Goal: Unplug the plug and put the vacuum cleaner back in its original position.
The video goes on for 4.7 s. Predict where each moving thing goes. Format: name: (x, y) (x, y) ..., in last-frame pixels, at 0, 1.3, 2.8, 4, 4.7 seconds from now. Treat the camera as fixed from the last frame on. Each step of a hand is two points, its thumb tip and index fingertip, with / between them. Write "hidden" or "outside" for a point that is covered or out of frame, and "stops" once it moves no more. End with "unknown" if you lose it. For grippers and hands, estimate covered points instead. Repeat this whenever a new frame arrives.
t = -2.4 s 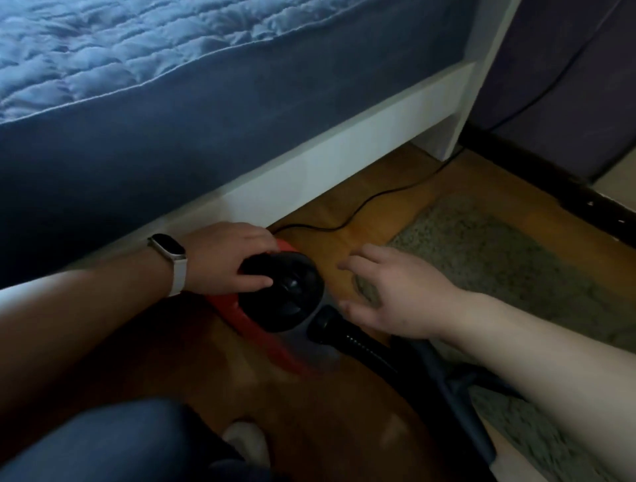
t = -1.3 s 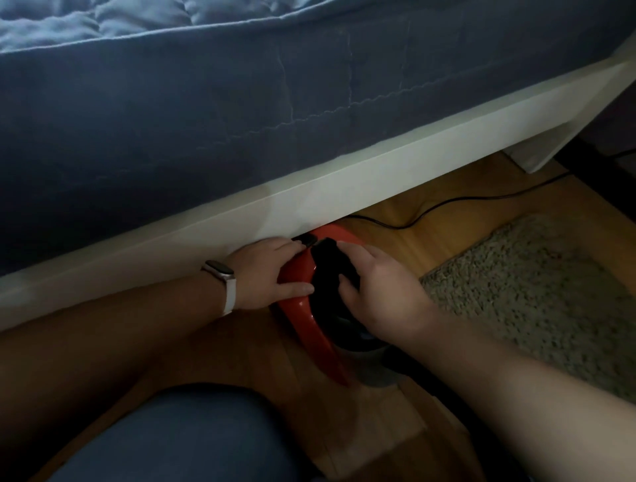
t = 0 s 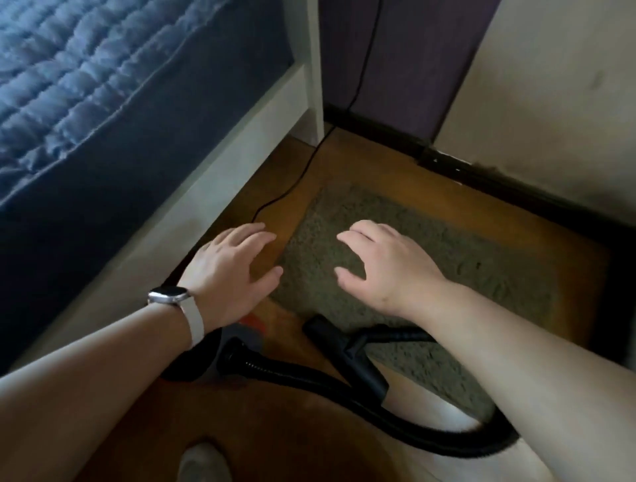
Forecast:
black power cord with plug: (316, 151) (316, 151) outside (159, 209) (244, 299)
left hand: (282, 264)/(274, 228) outside outside (107, 211)/(115, 233) (162, 350)/(171, 320)
right hand: (334, 263)/(337, 228) outside outside (260, 236)/(281, 221) (259, 368)/(280, 349)

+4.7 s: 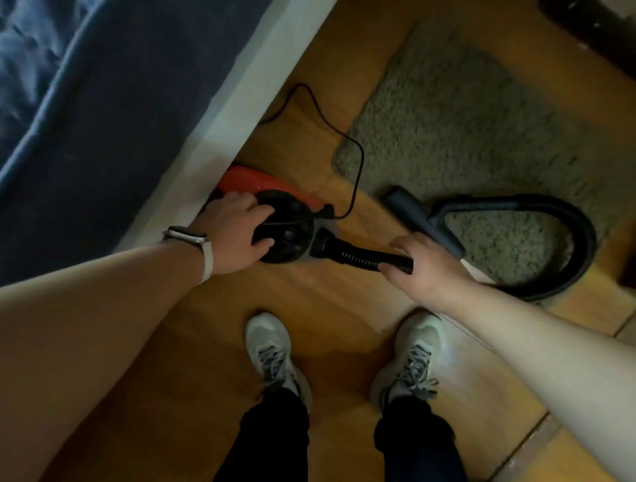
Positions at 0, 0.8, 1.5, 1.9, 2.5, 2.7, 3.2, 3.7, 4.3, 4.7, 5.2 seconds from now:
red and black vacuum cleaner with hose: (273, 219) (260, 218) (263, 258) (252, 231) outside hidden hidden hidden hidden hidden hidden
black power cord with plug: (353, 189) (368, 175) (356, 182) hidden hidden hidden hidden hidden hidden hidden hidden
left hand: (272, 238)/(270, 206) (296, 248)/(270, 237) (313, 280)/(269, 270) unknown
right hand: (379, 262)/(389, 242) (416, 283)/(421, 271) (550, 293)/(567, 268) unknown

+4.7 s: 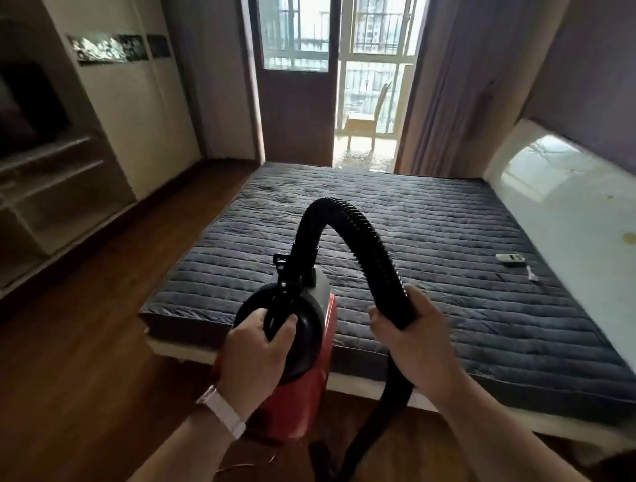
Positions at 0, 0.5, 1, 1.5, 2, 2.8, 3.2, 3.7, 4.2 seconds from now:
red and black vacuum cleaner with hose: (288, 353) (67, 332) (11, 290) outside outside outside outside outside (59, 110)
black power cord with plug: (281, 273) (60, 273) outside outside outside outside outside (14, 107) (69, 99)
left hand: (290, 315)/(278, 340) (74, 299)/(69, 325) outside outside outside outside outside (15, 117)/(6, 121) (69, 106)/(63, 111)
right hand: (367, 315)/(388, 320) (155, 267)/(171, 265) (57, 219)/(69, 219) outside outside outside outside (32, 107)/(27, 101) (84, 97)/(82, 94)

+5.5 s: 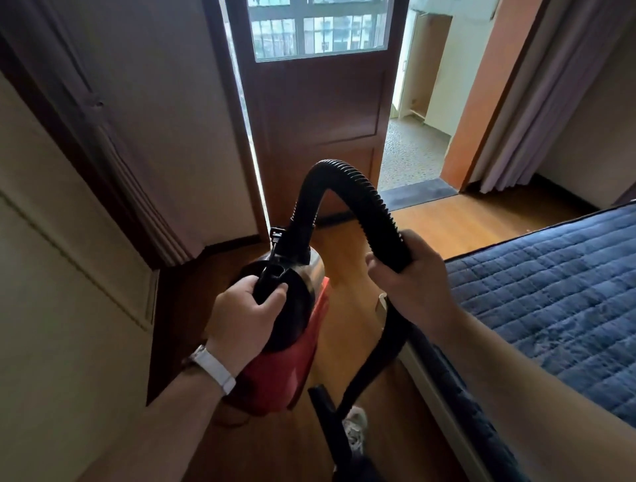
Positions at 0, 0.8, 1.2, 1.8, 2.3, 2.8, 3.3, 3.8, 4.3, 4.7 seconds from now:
red and black vacuum cleaner with hose: (280, 333) (311, 168) (322, 126) (378, 105) (433, 89) (473, 82) (514, 74) (555, 71) (582, 82) (596, 86)
black power cord with plug: (273, 248) (304, 150) (333, 121) (388, 105) (443, 90) (492, 80) (532, 71) (570, 67) (565, 79) (580, 81)
left hand: (282, 283)/(270, 305) (310, 152)/(304, 161) (330, 124)/(323, 129) (385, 106)/(377, 109) (439, 93)/(433, 96) (485, 88)/(477, 88) (525, 79)/(518, 78) (564, 73)/(555, 74) (593, 85)/(588, 86) (611, 86)/(605, 91)
right hand: (362, 257)/(383, 255) (352, 126)/(360, 127) (368, 102)/(374, 105) (418, 87)/(422, 86) (473, 75)/(477, 74) (519, 73)/(522, 68) (555, 67)/(559, 63) (594, 66)/(599, 64) (625, 76)/(631, 74) outside

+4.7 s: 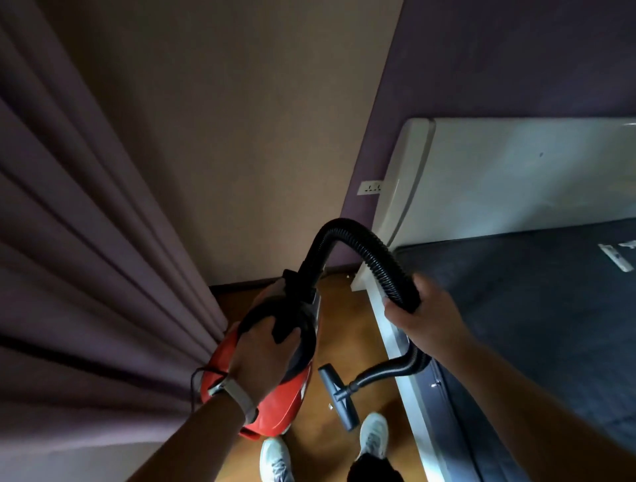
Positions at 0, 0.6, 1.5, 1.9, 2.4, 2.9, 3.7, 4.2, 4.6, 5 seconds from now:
red and black vacuum cleaner with hose: (270, 363) (326, 320) (309, 329) (301, 342) (304, 343) (302, 342) (297, 348) (299, 357) (301, 357) (291, 358)
black power cord with plug: (197, 376) (272, 343) (282, 343) (265, 353) (267, 351) (267, 356) (255, 403) (259, 416) (253, 423) (262, 424)
left hand: (297, 325)/(282, 322) (324, 287)/(315, 297) (309, 312)/(306, 313) (300, 324)/(296, 331) (299, 320)/(297, 327) (294, 319)/(296, 321) (275, 379)/(274, 376) (292, 385)/(288, 394) (284, 386)/(281, 400) (250, 381)/(251, 391)
right hand: (382, 306)/(397, 303) (377, 259)/(381, 249) (337, 291)/(339, 283) (322, 303)/(323, 296) (325, 300)/(328, 282) (314, 317)/(309, 309) (299, 337)/(294, 341) (301, 347)/(303, 350) (306, 345)/(307, 348) (298, 345)/(303, 343)

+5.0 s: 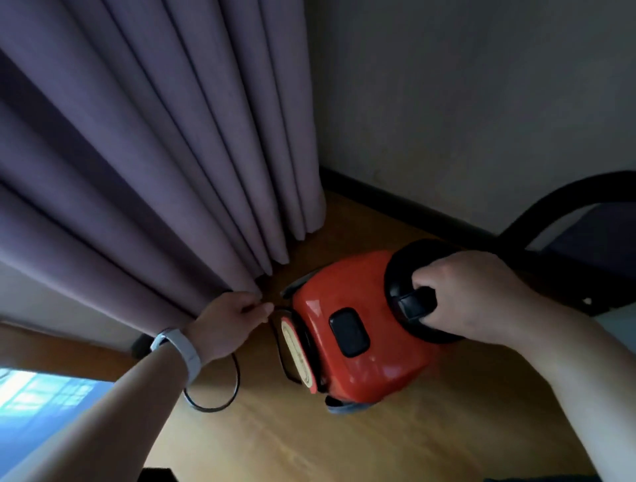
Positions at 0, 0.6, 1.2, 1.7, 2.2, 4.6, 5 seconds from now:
red and black vacuum cleaner with hose: (373, 320) (379, 295) (361, 297) (349, 311) (353, 320) (366, 270) (354, 301)
black power cord with plug: (229, 398) (262, 402) (292, 373) (254, 296) (256, 303) (299, 376) (172, 315)
left hand: (271, 302)/(262, 321) (279, 319)/(283, 336) (295, 341)/(284, 338) (282, 312)/(280, 303) (274, 295)/(259, 308) (279, 306)/(272, 313) (299, 351)/(288, 339)
right hand: (411, 304)/(428, 309) (426, 272)/(441, 279) (402, 270)/(415, 282) (388, 287)/(398, 283) (393, 286)/(396, 275) (423, 255)/(424, 253) (391, 277)/(404, 276)

